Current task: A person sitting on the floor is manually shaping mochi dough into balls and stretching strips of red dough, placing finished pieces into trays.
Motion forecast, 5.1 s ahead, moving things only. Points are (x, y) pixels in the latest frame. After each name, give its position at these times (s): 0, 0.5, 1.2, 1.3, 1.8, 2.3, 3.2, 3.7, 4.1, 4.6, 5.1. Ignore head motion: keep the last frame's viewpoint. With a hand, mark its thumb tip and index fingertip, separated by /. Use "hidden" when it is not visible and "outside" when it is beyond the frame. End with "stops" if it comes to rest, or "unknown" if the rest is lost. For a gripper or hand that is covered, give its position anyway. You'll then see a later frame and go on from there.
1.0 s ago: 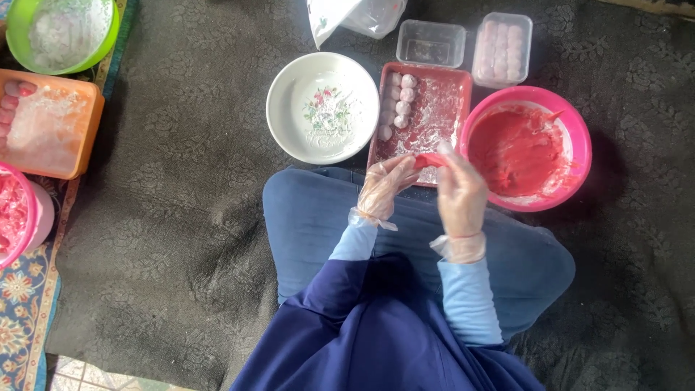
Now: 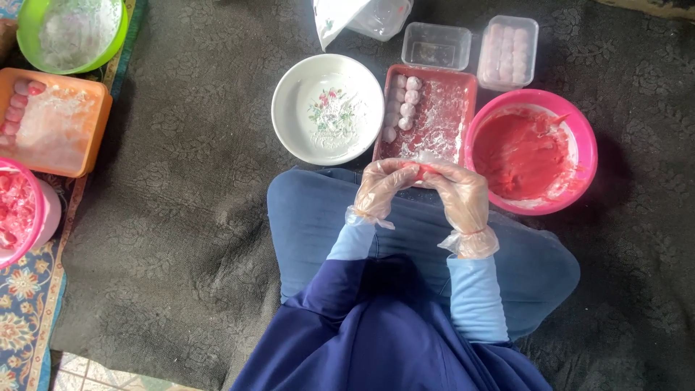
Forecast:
piece of red mochi dough: (426, 171) (434, 170) (443, 168) (442, 164) (429, 168) (430, 169) (443, 162) (430, 157) (434, 167) (433, 169) (440, 165)
left hand: (419, 170)/(416, 164) (412, 167)/(410, 164) (419, 164)/(415, 161) (430, 166)/(425, 160) (428, 164)/(427, 156) (423, 166)/(418, 161) (423, 161)/(417, 154) (432, 158)/(427, 147) (441, 175)/(437, 158) (421, 162)/(418, 158) (413, 159)/(411, 157)
right hand: (424, 176)/(427, 164) (452, 171)/(458, 160) (462, 167)/(464, 159) (453, 168)/(453, 156) (431, 171)/(446, 142) (432, 173)/(436, 164) (460, 166)/(463, 153) (439, 173)/(446, 142) (427, 179)/(433, 149) (438, 169)/(443, 161) (467, 162)/(472, 158)

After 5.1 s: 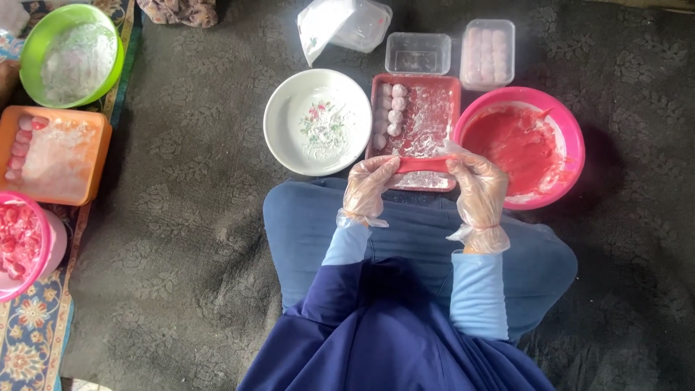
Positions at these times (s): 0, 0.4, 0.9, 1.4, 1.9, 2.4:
piece of red mochi dough: (422, 164) (423, 162) (404, 163) (408, 171) (419, 171) (421, 167)
left hand: (396, 160)/(395, 158) (401, 164)/(400, 158) (407, 164)/(405, 156) (415, 174)/(411, 166) (399, 171)/(399, 169) (396, 171)/(399, 164)
right hand: (447, 159)/(453, 154) (441, 158)/(444, 149) (414, 172)/(416, 148) (410, 178)/(411, 166) (440, 166)/(443, 160) (445, 165)/(447, 151)

